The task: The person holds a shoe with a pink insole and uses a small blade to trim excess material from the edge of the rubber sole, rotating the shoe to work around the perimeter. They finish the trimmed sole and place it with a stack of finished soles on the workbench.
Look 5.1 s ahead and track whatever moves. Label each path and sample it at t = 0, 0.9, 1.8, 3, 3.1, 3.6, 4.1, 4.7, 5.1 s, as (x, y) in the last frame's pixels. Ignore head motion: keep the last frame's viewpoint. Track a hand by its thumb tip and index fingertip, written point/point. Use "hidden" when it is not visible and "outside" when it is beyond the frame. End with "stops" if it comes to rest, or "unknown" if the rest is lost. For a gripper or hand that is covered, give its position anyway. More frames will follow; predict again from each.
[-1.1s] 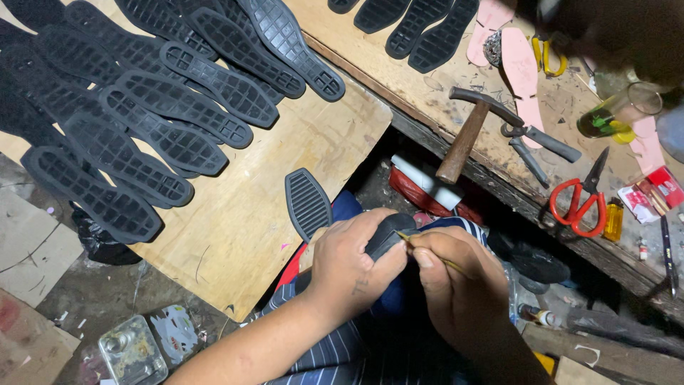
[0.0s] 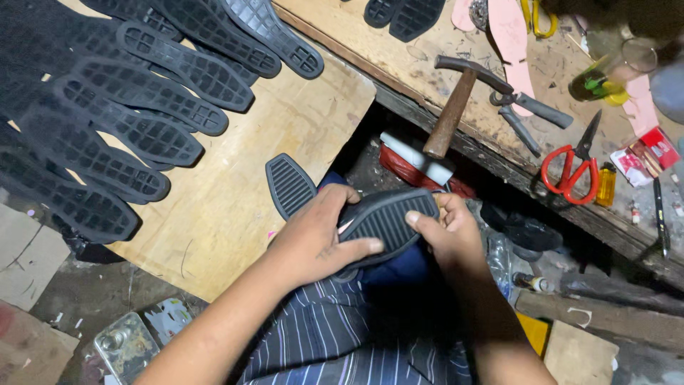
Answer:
black shoe with pink insole: (351, 217) (361, 235) (365, 240) (375, 235) (378, 236) (378, 237) (378, 237) (382, 242) (374, 245)
black ribbed rubber sole: (374, 230) (365, 213) (369, 217) (375, 255) (377, 255) (374, 256) (373, 258) (367, 265) (362, 267)
small thin yellowish blade tool: (441, 212) (446, 209) (451, 214) (459, 250) (474, 250) (410, 263) (425, 254) (457, 263) (474, 259)
left hand: (373, 248)/(352, 201) (334, 243)/(343, 198) (339, 246)/(346, 212) (390, 264)/(372, 222) (391, 263)/(372, 222) (390, 262)/(372, 225) (389, 263)/(371, 225) (386, 276)/(383, 230) (421, 268)/(407, 232)
right hand: (410, 216)/(417, 202) (431, 206)/(429, 222) (432, 212)/(429, 219) (433, 261)/(445, 234) (449, 256)/(457, 238) (412, 268)/(408, 258) (428, 261)/(425, 253) (429, 269)/(441, 243) (459, 271)/(458, 254)

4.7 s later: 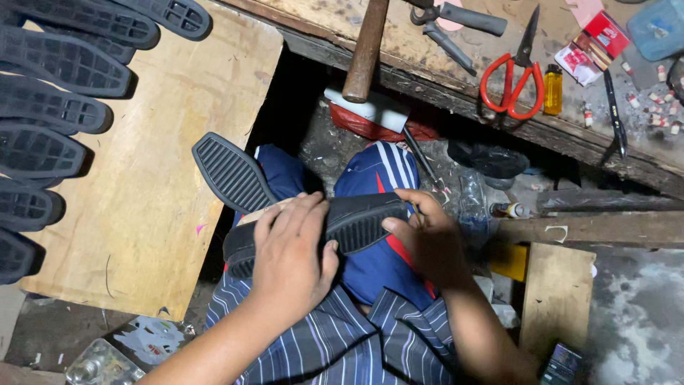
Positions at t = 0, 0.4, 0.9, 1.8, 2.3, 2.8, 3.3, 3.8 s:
black shoe with pink insole: (331, 212) (318, 217) (316, 217) (317, 218) (327, 221) (280, 144) (226, 142) (296, 174)
black ribbed rubber sole: (329, 237) (322, 241) (321, 241) (321, 242) (384, 224) stops
small thin yellowish blade tool: (418, 214) (429, 207) (380, 227) (436, 221) (457, 229) (474, 236) (449, 231) hidden
left hand: (338, 247)/(323, 199) (373, 230)/(352, 195) (370, 230)/(353, 200) (373, 235)/(352, 199) (337, 247)/(340, 197) (282, 124)/(269, 102) (196, 116)/(214, 106) (261, 177)/(296, 131)
right hand: (390, 227)/(398, 197) (416, 223)/(412, 205) (391, 235)/(383, 227) (432, 218)/(424, 210) (430, 256)/(427, 250) (455, 244)/(463, 226) (437, 232)/(436, 215) (415, 210)/(345, 183)

